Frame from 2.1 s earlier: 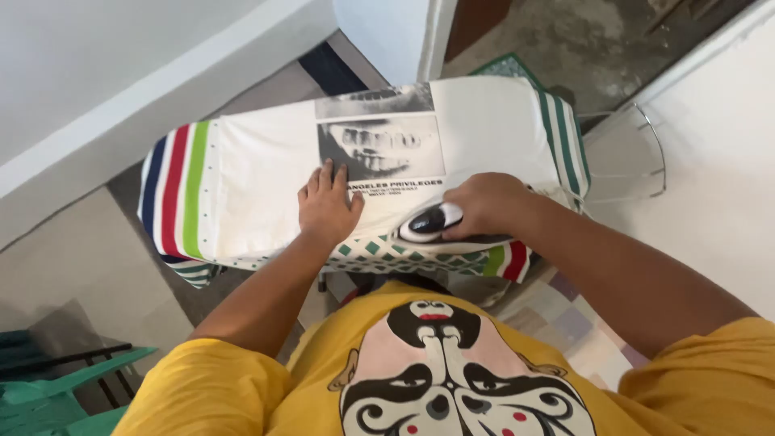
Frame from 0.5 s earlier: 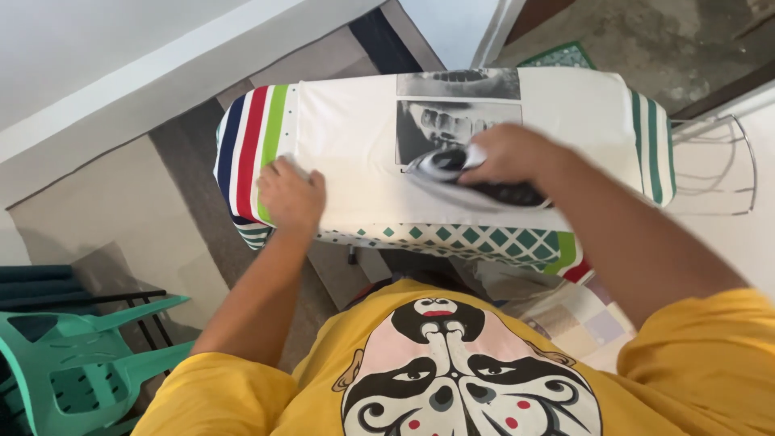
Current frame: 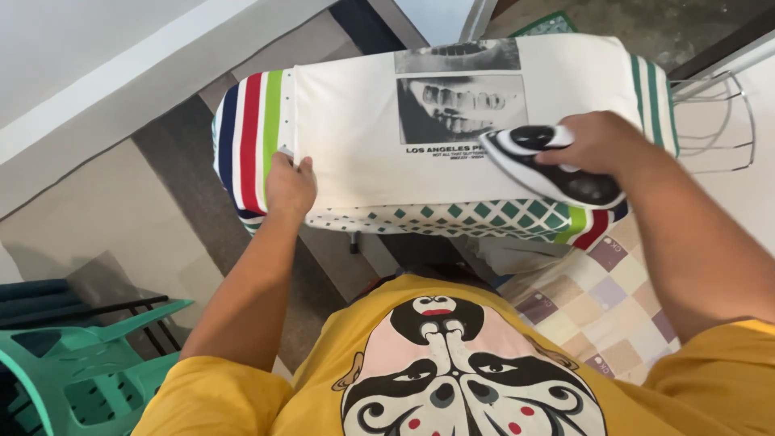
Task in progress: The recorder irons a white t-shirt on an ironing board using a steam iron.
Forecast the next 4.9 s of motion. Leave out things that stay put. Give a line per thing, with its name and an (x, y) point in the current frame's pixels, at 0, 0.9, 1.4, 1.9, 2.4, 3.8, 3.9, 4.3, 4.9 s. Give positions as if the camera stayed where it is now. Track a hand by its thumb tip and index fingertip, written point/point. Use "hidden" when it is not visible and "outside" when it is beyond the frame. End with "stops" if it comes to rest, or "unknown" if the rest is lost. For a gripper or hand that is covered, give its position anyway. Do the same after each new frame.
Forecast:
black and white steam iron: (555, 167) (424, 199) (372, 204) (448, 196) (383, 191) (375, 212) (391, 205) (395, 192) (398, 104)
white printed t-shirt: (460, 121) (459, 125) (464, 127) (458, 125) (459, 133) (454, 135) (456, 133) (473, 122) (471, 106)
left hand: (308, 160)/(292, 164) (305, 165)/(293, 175) (299, 163)/(292, 175) (300, 163)/(293, 176) (297, 175)/(291, 189) (273, 158)/(267, 163) (287, 137)/(281, 145) (334, 87)/(332, 99) (336, 74)/(334, 81)
right hand: (533, 167)/(551, 145) (409, 207)/(426, 183) (355, 215)/(375, 188) (434, 202)/(448, 172) (365, 199)/(384, 169) (352, 217)/(366, 187) (367, 202)/(390, 183) (386, 175)/(402, 189) (394, 60)/(410, 84)

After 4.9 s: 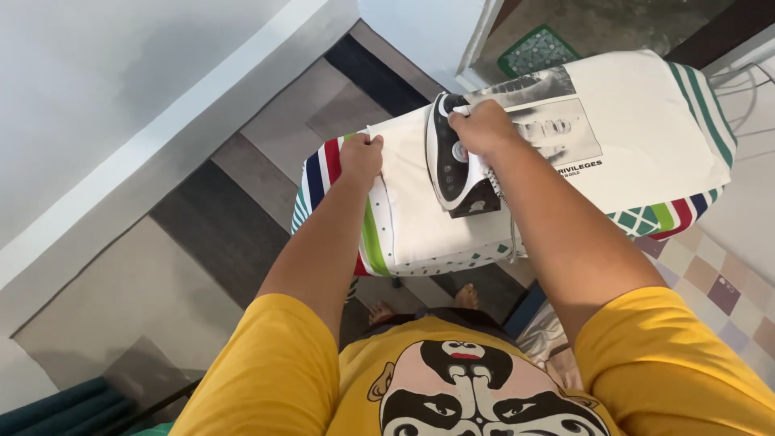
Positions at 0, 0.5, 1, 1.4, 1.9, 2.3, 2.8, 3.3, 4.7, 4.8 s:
black and white steam iron: (461, 157) (463, 213) (453, 212) (433, 183) (429, 191) (482, 222) (476, 237) (492, 259) (601, 228) (602, 247)
white printed t-shirt: (539, 145) (543, 148) (550, 143) (551, 146) (553, 149) (557, 151) (555, 161) (543, 170) stops
left hand: (381, 137)/(378, 142) (382, 132)/(376, 139) (380, 131)/(374, 136) (378, 130)/(374, 134) (376, 129)/(372, 133) (381, 153)/(369, 154) (407, 239)/(403, 251) (426, 164)/(428, 163) (480, 235)/(476, 194) (483, 234)/(481, 194)
right hand: (452, 117)/(469, 135) (453, 195)/(469, 204) (439, 193)/(456, 196) (416, 169)/(434, 174) (412, 171)/(433, 174) (469, 215)/(477, 204) (458, 227)/(471, 218) (479, 267)/(484, 239) (640, 195)/(665, 194) (627, 223)/(654, 214)

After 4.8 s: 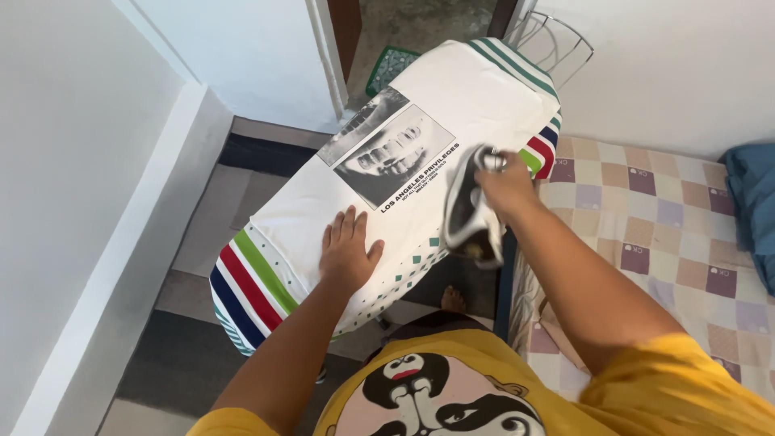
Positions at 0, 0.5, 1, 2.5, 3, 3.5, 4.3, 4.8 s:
black and white steam iron: (476, 203) (563, 79) (501, 41) (592, 36) (574, 44) (599, 26) stops
white printed t-shirt: (400, 178) (400, 178) (400, 178) (400, 178) (400, 178) (401, 177) (381, 82) (314, 89)
left hand: (380, 243)/(362, 212) (465, 187)/(462, 175) (462, 194)/(459, 175) (538, 123)/(526, 106) (558, 136)/(546, 117) (491, 117)/(481, 111) (341, 5)/outside outside
right hand: (477, 177)/(497, 158) (558, 76)/(552, 63) (467, 37)/(474, 19) (555, 40)/(564, 27) (547, 34)/(562, 32) (547, 55)/(544, 60) (362, 155)/(365, 156) (322, 154)/(320, 161)

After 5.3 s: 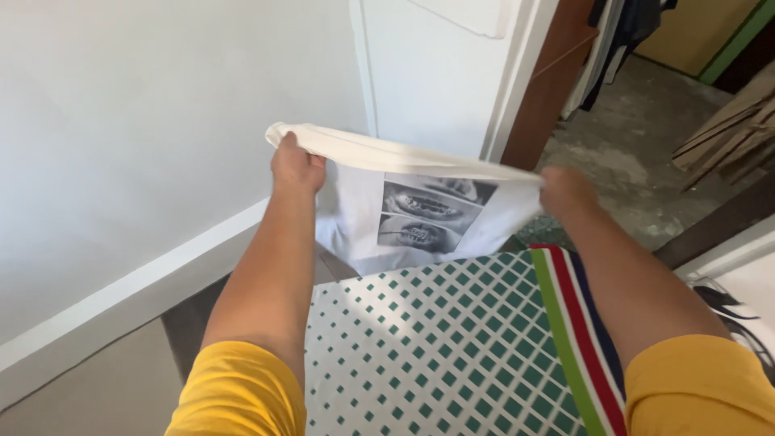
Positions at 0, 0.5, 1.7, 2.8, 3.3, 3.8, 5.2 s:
white printed t-shirt: (418, 200) (414, 230) (439, 297) (424, 294) (425, 295) (419, 283) (415, 297)
left hand: (288, 133)/(297, 129) (239, 210)/(252, 189) (321, 239)/(310, 255) (290, 280)/(277, 298) (280, 328)/(274, 328) (272, 332)/(251, 332) (514, 242)/(526, 233)
right hand: (541, 195)/(542, 193) (598, 230)/(589, 215) (547, 221)/(563, 225) (549, 263)/(565, 261) (566, 298)/(569, 290) (561, 312)/(575, 310) (537, 301)/(541, 287)

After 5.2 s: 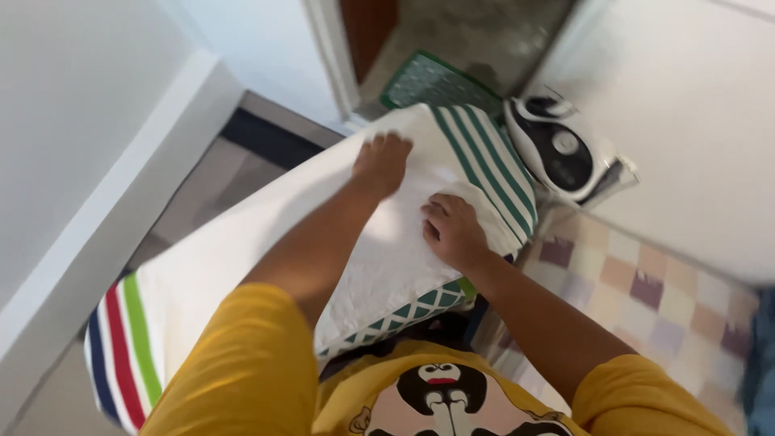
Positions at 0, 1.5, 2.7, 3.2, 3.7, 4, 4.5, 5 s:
black and white steam iron: (564, 147) (535, 167) (446, 198) (447, 187) (493, 274) (489, 271) (434, 200) (408, 232)
left hand: (394, 164)/(406, 147) (446, 213)/(434, 184) (359, 228)/(340, 195) (356, 226)/(336, 194) (354, 225)/(333, 193) (355, 225)/(333, 196) (361, 263)/(340, 234) (298, 300)/(272, 276)
right hand: (427, 227)/(425, 211) (528, 142)/(551, 127) (427, 172)/(449, 163) (430, 161)/(453, 150) (474, 256)/(494, 240) (472, 254)/(495, 242) (420, 194)/(427, 156) (390, 241)/(393, 209)

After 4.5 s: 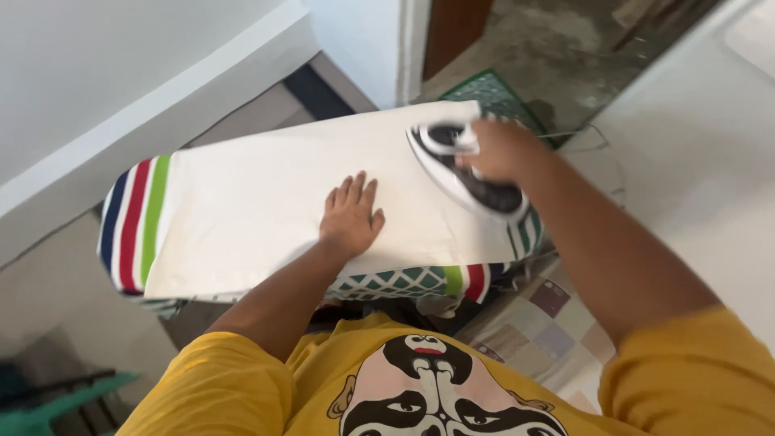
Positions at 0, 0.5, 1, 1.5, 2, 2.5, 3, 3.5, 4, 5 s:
black and white steam iron: (467, 170) (437, 187) (420, 252) (420, 265) (482, 191) (503, 272) (503, 276) (510, 284) (447, 153) (437, 143)
left hand: (380, 208)/(370, 177) (312, 219)/(297, 191) (304, 227)/(285, 196) (306, 230)/(287, 200) (396, 217)/(393, 202) (425, 236)/(406, 195) (423, 235)/(409, 196) (423, 232)/(409, 194) (358, 204)/(348, 191) (186, 193)/(152, 196)
right hand: (457, 162)/(475, 132) (415, 192)/(427, 168) (409, 261)/(427, 236) (409, 277)/(422, 251) (459, 185)/(484, 175) (485, 258)/(504, 255) (491, 260)/(513, 256) (499, 274)/(519, 270) (434, 152)/(455, 130) (413, 126)/(444, 109)

